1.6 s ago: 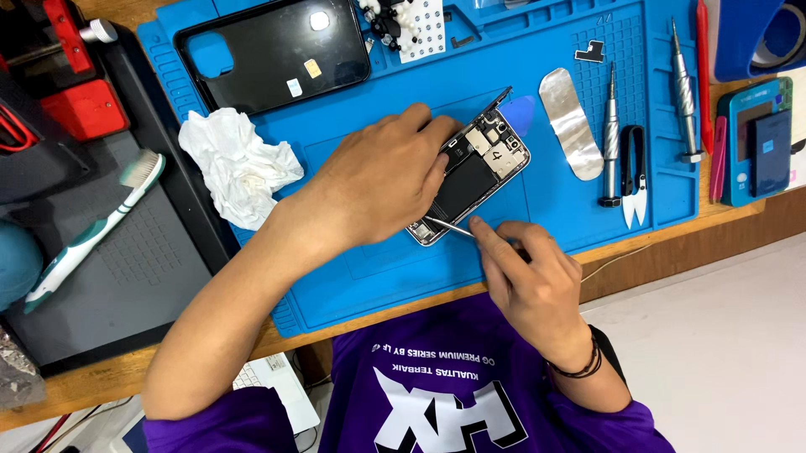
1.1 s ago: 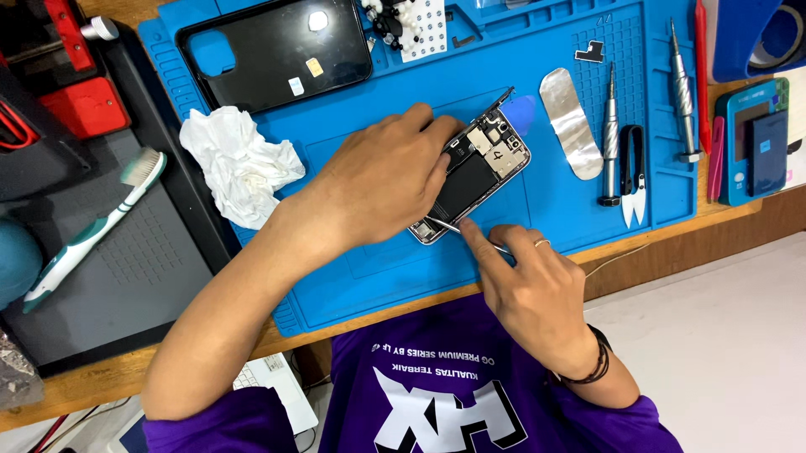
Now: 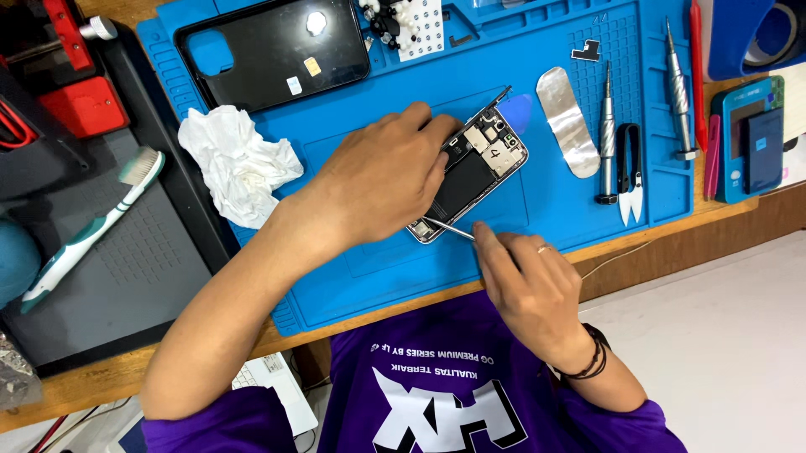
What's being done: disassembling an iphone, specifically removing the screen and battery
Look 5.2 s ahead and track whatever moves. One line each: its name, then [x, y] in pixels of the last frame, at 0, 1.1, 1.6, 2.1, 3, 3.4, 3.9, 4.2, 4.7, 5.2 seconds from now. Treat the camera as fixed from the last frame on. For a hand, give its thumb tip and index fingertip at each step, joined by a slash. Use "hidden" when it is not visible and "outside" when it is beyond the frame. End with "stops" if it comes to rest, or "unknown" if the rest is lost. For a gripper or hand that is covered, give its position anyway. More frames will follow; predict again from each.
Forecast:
right hand: [481, 234]/[479, 231] [476, 243]/[485, 232] [475, 237]/[476, 236] [466, 236]/[471, 228] [485, 233]/[465, 227] [468, 242]/[462, 233] [469, 231]/[465, 228] [487, 240]/[467, 213] [470, 243]/[469, 215] [467, 243]/[470, 220]

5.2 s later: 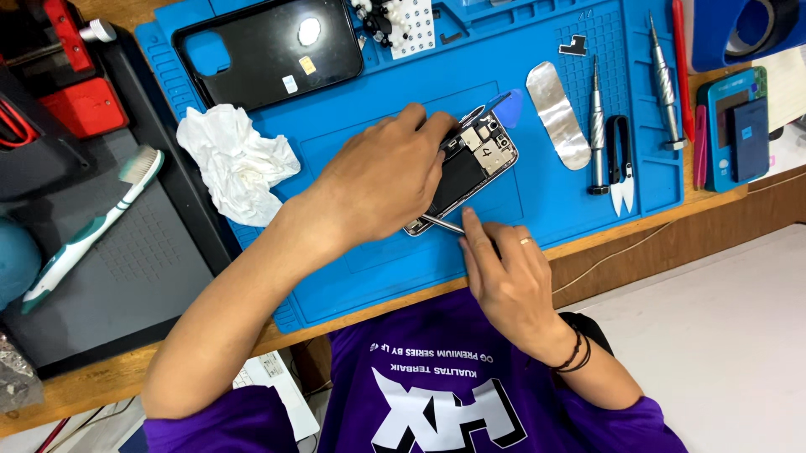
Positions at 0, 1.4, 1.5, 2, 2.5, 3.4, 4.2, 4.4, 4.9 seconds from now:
opened iPhone: [461, 169] [456, 151] stops
left hand: [441, 152]/[446, 132] [421, 148]/[433, 120] [421, 154]/[431, 121] [423, 143]/[432, 123] [427, 143]/[433, 112] [414, 145]/[421, 119] [415, 145]/[420, 117] stops
right hand: [463, 236]/[465, 213] [458, 227]/[473, 192] [469, 223]/[477, 198] [466, 225]/[472, 219] [474, 218]/[477, 206] [476, 218]/[478, 218] [474, 225]/[479, 224] stops

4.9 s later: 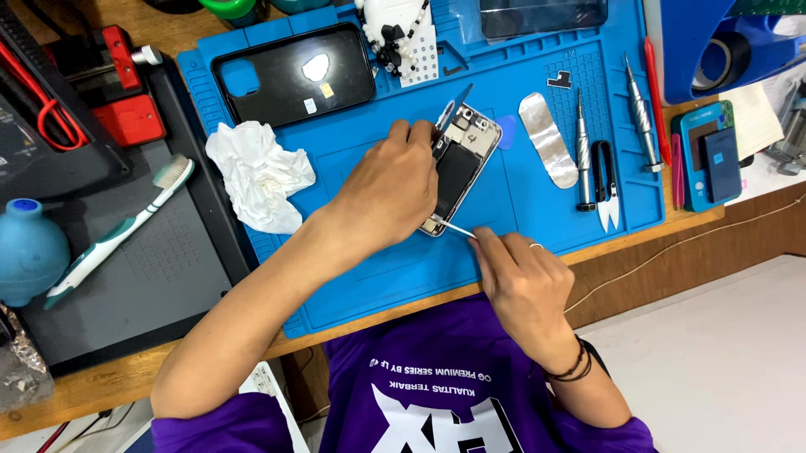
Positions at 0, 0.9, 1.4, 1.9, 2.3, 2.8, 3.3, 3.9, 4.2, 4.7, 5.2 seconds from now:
opened iPhone: [455, 169] [468, 159] stops
left hand: [420, 160]/[422, 134] [492, 158]/[463, 71] [474, 188]/[471, 65] [479, 196]/[473, 64] [477, 195]/[474, 66] stops
right hand: [474, 237]/[479, 237] [482, 231]/[485, 233] [476, 232]/[485, 232] [485, 237]/[488, 232] [484, 238]/[481, 232] [481, 231]/[481, 229] [475, 228]/[483, 227] [470, 231]/[486, 242] [462, 226]/[479, 242] stops

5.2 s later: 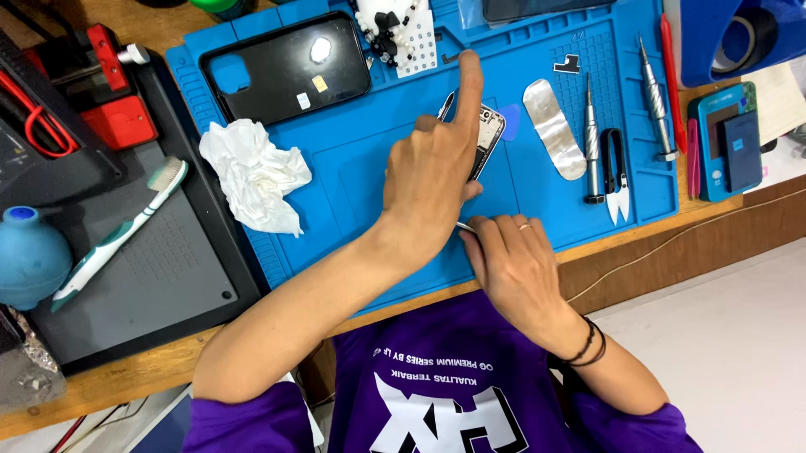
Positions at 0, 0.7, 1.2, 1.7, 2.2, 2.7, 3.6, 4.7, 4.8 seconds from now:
right hand: [461, 228]/[476, 231] [470, 236]/[478, 240] [477, 229]/[484, 234] [475, 233]/[483, 228] [475, 245]/[482, 245] [484, 230]/[489, 241] [469, 244]/[471, 269] [465, 239]/[491, 231] [466, 235]/[482, 234]

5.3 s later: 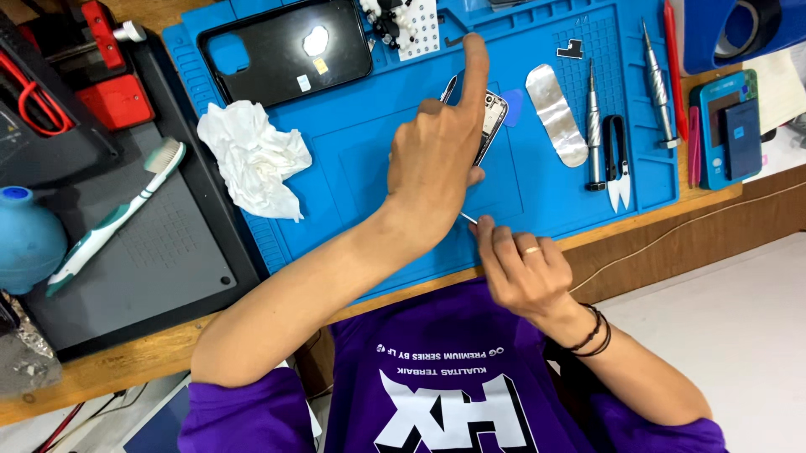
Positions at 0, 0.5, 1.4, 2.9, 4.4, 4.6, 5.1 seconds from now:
opened iPhone: [477, 137] [477, 135] [476, 138] [473, 138] [467, 149] stops
thin metal pry tool: [482, 226] [487, 219] [494, 235] [494, 238] [478, 228] [471, 228] [480, 230]
left hand: [479, 173]/[475, 47] [479, 173]/[476, 45] [476, 167]/[475, 44] [481, 177]/[474, 44] [461, 178]/[466, 42] [445, 185]/[469, 40] [448, 186]/[477, 37]
right hand: [471, 224]/[483, 221] [465, 215]/[485, 225] [470, 212]/[488, 253] [462, 218]/[466, 255] [460, 238]/[482, 240] [490, 224]/[490, 253] [465, 215]/[480, 251]

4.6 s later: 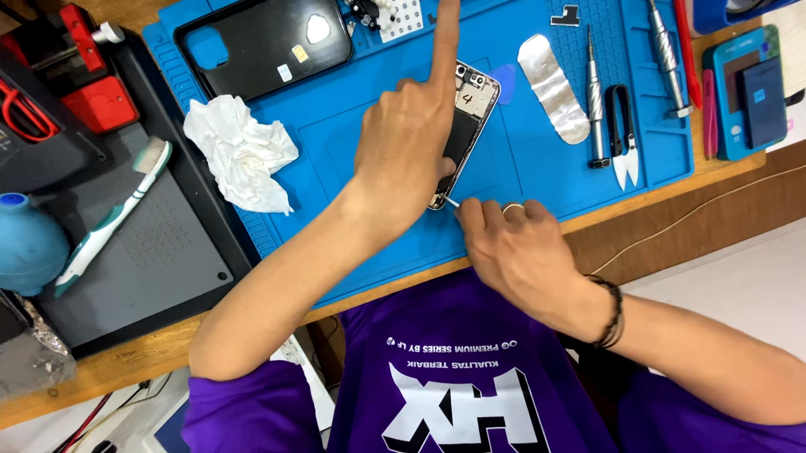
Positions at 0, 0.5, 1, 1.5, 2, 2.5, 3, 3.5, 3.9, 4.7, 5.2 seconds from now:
thin metal pry tool: [467, 214] [477, 215] [475, 217] [471, 212] [469, 212] [468, 215] [472, 219] [469, 227] [472, 227] [542, 220] [544, 153]
left hand: [440, 171]/[450, 13] [443, 171]/[459, 9] [415, 170]/[476, 37] [409, 117]/[478, 36] [410, 124]/[475, 39] [410, 119]/[479, 39] [408, 127]/[478, 40] [410, 118]/[480, 44] [411, 118]/[480, 41] [397, 129]/[486, 33] [402, 133]/[488, 23]
right hand: [486, 209]/[487, 238] [461, 200]/[478, 238] [451, 215]/[479, 244] [458, 212]/[485, 223] [455, 216]/[485, 225] [457, 218]/[485, 227] [458, 220]/[485, 223] [461, 228]/[465, 240] [471, 227]/[480, 257] [541, 227]/[521, 228] [480, 190]/[479, 179]

